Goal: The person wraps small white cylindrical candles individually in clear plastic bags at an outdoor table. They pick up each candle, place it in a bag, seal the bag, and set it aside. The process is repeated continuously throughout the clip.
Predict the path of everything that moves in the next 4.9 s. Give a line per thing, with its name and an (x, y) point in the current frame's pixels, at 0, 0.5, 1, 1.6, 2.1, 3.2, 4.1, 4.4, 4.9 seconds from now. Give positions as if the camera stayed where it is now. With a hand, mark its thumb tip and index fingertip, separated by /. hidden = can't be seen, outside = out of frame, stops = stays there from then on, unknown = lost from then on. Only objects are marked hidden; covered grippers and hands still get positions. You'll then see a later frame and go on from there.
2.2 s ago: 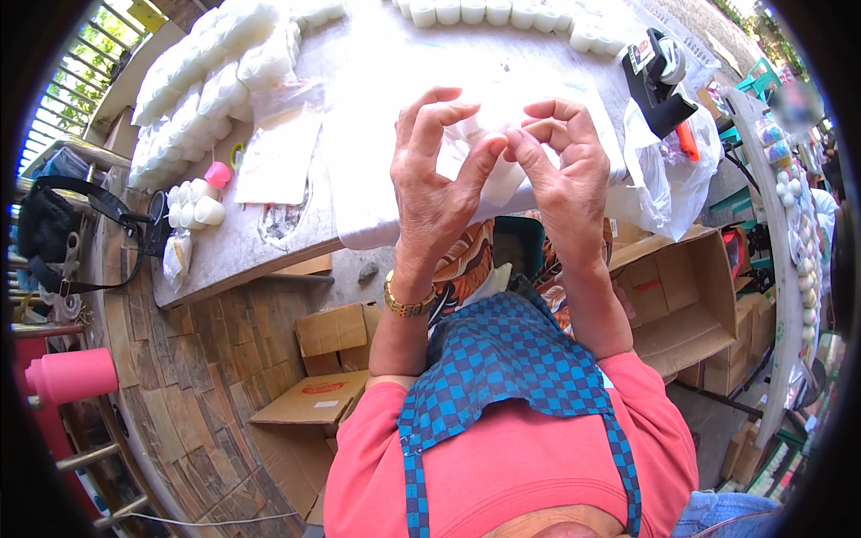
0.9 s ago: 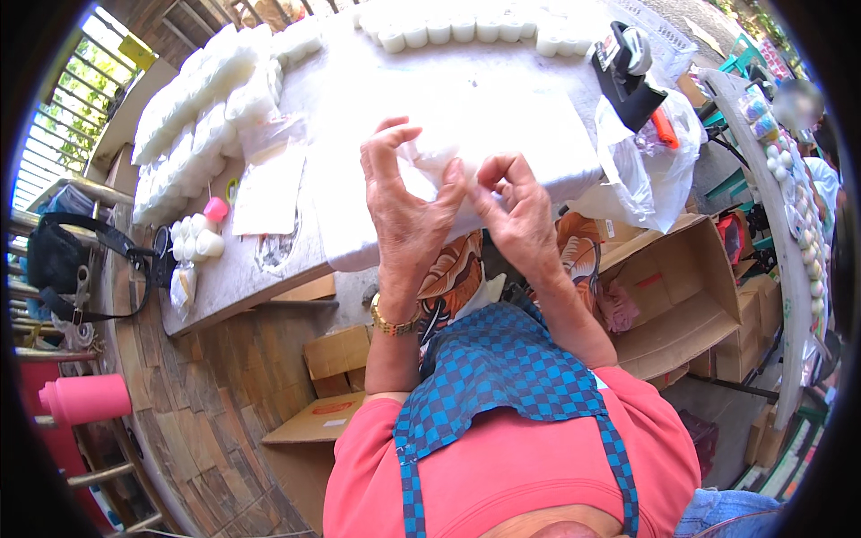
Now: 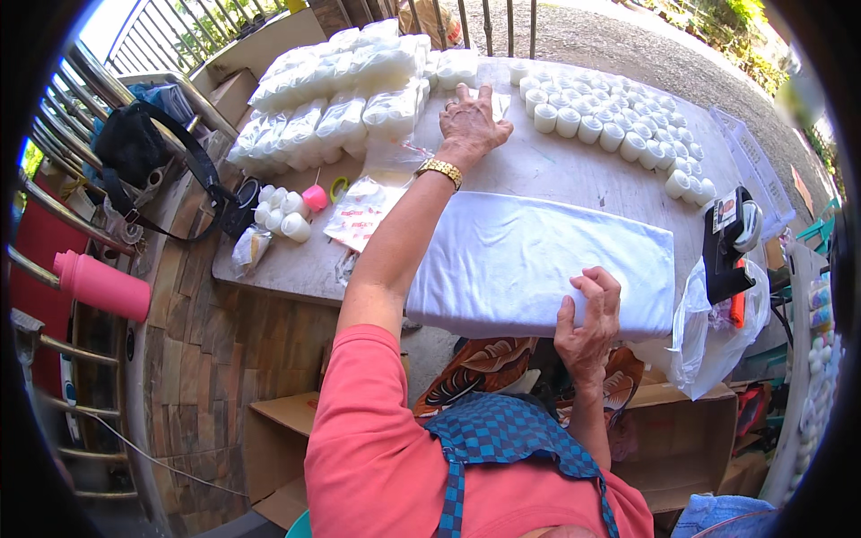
wrapped pack of white candles: (490, 108) (498, 26) (511, 69) (498, 71) (502, 69) (502, 66) (251, 127) (260, 109) (261, 115)
left hand: (502, 123)/(483, 87) (512, 33)/(497, 17) (525, 63)/(514, 44) (502, 49)/(492, 45) (500, 67)/(490, 62) (541, 61)/(536, 46) (270, 131)/(294, 110) (295, 119)/(309, 93) (495, 49)/(464, 35)
right hand: (568, 298)/(576, 279) (559, 317)/(557, 302) (561, 319)/(558, 304) (560, 317)/(556, 302) (561, 314)/(558, 300) (564, 319)/(564, 304) (575, 307)/(571, 292) (576, 309)/(575, 293) (568, 313)/(566, 298)

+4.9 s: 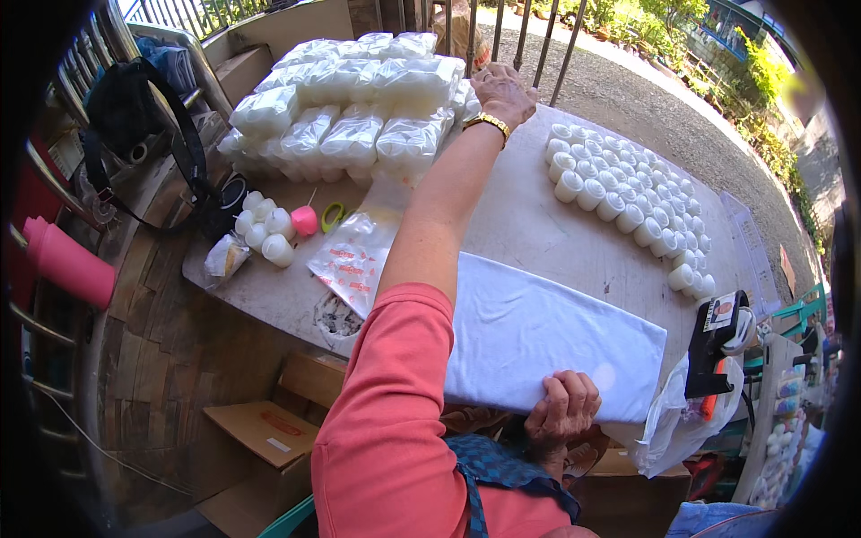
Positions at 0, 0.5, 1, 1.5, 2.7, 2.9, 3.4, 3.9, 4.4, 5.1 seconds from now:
wrapped pack of white candles: (482, 100) (495, 121) (462, 91) (338, 107) hidden hidden hidden hidden hidden hidden
clear plastic bag: hidden hidden hidden hidden hidden hidden hidden (406, 230) (402, 207) (397, 173)
stack of clear plastic bags with red print: (357, 256) (357, 256) (357, 256) (357, 256) (357, 256) (357, 256) (402, 244) (404, 243) (389, 236) (395, 231)
left hand: (529, 95)/(500, 72) (518, 143)/(518, 106) (432, 108)/(494, 69) (370, 131)/(383, 93) (351, 242)/(356, 213) (367, 239)/(363, 216) (399, 218)/(388, 200) (417, 231)/(400, 198) (387, 187)/(390, 182) (400, 124)/(383, 112)
right hand: (549, 393)/(549, 378) (549, 394)/(552, 377) (554, 386)/(556, 372) (551, 392)/(553, 377) (665, 476)/(669, 467) (665, 476)/(668, 466) (659, 475)/(663, 465) (660, 472)/(663, 463) (662, 468)/(664, 458) (643, 453)/(640, 443)

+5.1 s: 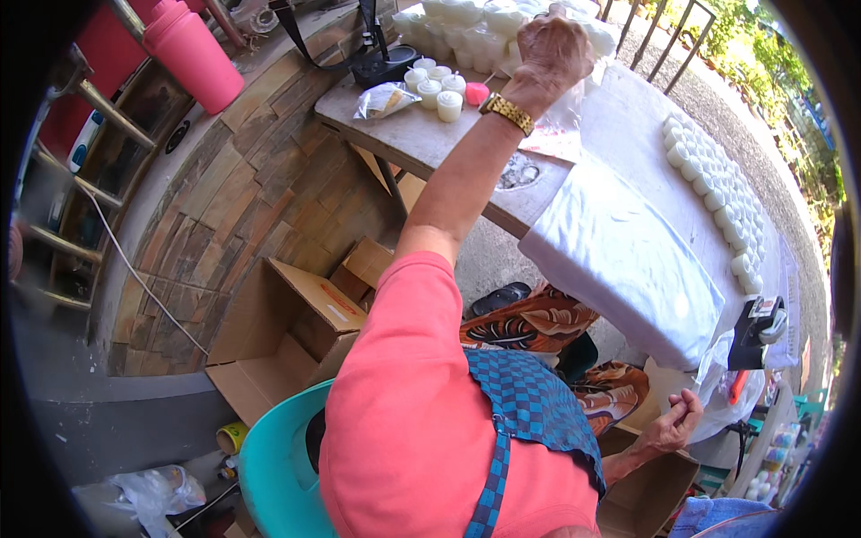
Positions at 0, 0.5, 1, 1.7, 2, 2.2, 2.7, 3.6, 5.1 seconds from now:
clear plastic bag: (562, 87) (690, 261) (654, 247) (650, 219) (653, 218) (642, 211) (635, 200) (643, 214) (647, 230)
left hand: (577, 54)/(566, 40) (684, 273)/(670, 254) (625, 280)/(646, 267) (620, 235)/(630, 238) (611, 220)/(610, 216) (622, 215)/(617, 213) (615, 197)/(610, 195) (602, 232)/(601, 226) (623, 265)/(621, 255)
right hand: (684, 402)/(685, 391) (692, 284)/(701, 264) (694, 238)/(698, 223) (673, 222)/(682, 212) (569, 237)/(596, 217) (494, 267)/(504, 236) (511, 264)/(529, 230) (613, 248)/(625, 247) (644, 274)/(649, 270)

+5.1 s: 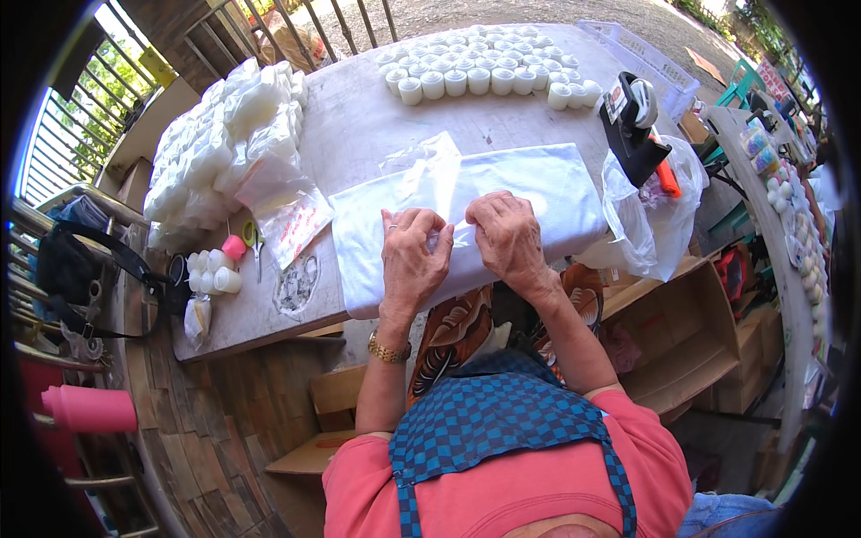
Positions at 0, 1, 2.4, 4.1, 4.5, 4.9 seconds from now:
clear plastic bag: (437, 188) (405, 190) (424, 184) (440, 165) stops
small white candle: (410, 91) (420, 108) (467, 204) hidden hidden hidden
left hand: (451, 235)/(441, 230) (446, 223)/(442, 204) (452, 200)/(449, 169) (363, 151)/(363, 140) (407, 141)/(388, 123) (420, 163)/(406, 132)
right hand: (474, 221)/(474, 215) (420, 115)/(419, 91) (458, 204)/(457, 184) (408, 236)/(348, 246) (392, 232)/(345, 230) (386, 234)/(347, 230)

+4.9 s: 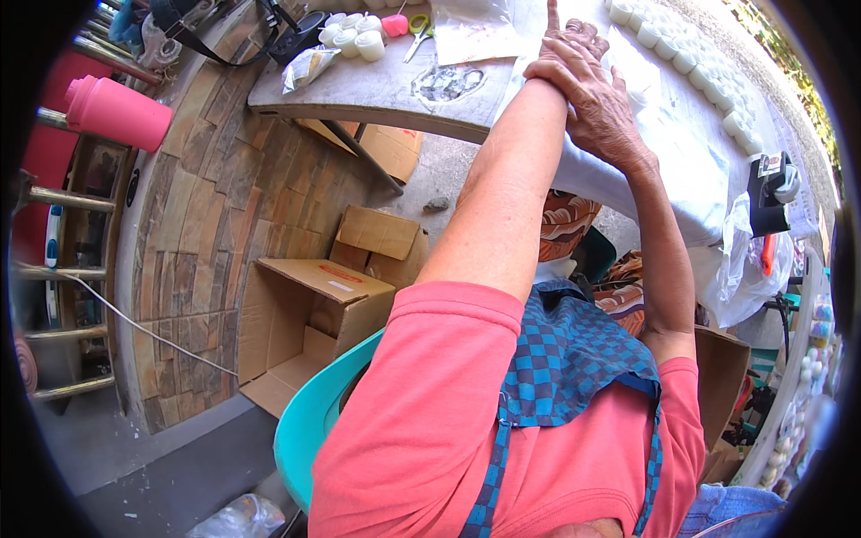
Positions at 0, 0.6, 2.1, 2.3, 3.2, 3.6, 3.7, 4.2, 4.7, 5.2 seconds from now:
clear plastic bag: (646, 91) (646, 91) (646, 91) (646, 91) (646, 91) (646, 91) (646, 91) (640, 89) (635, 88) (629, 86)
green-handled scissors: (418, 34) (418, 34) (600, 128) (595, 144) (563, 143) (552, 165) (578, 96) (508, 65) (452, 48) (410, 40)
left hand: (599, 77)/(602, 47) (572, 72)/(578, 50) (591, 30)/(592, 30) (559, 21)/(563, 23) (553, 30)/(559, 31) (565, 30)/(567, 30) (575, 33)/(578, 33) (637, 97)/(626, 85) (638, 96)/(626, 70) (621, 112)/(624, 84)
right hand: (552, 100)/(529, 70) (532, 91)/(507, 58) (610, 156)/(608, 133) (608, 167)/(607, 145) (584, 157)/(579, 143) (580, 166)/(573, 154) (588, 115)/(578, 98) (466, 35)/(458, 19) (514, 79)/(507, 70) (680, 55)/(678, 45)

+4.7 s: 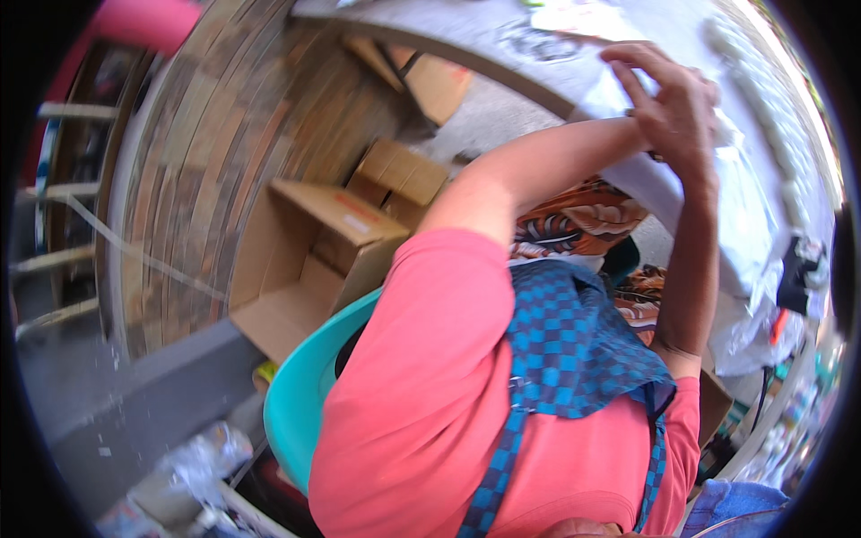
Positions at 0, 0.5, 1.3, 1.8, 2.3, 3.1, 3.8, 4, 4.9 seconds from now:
clear plastic bag: (711, 112) (709, 114) (708, 133) (692, 141) (701, 136) (701, 126) (707, 104) (711, 104) (724, 118)
green-handled scissors: (544, 10) outside stops
small white candle: hidden (710, 125) (705, 142) (681, 147) hidden hidden hidden hidden hidden
small white candle: hidden (746, 86) (740, 99) (704, 166) (708, 162) (703, 149) (705, 136) (714, 148) (722, 154)
left hand: (710, 121)/(706, 92) (695, 134)/(706, 108) (684, 127)/(697, 120) (674, 136)/(682, 122) (685, 132)/(687, 122) (683, 125)/(684, 119) (693, 127)/(696, 120) (695, 135)/(701, 128) (717, 139)/(723, 131)
right hand: (611, 66)/(604, 53) (760, 100)/(759, 89) (737, 92)/(747, 89) (686, 168)/(714, 162) (692, 166)/(712, 167) (694, 157)/(704, 139) (696, 146)/(705, 132) (697, 142)/(716, 134) (706, 140)/(721, 145)

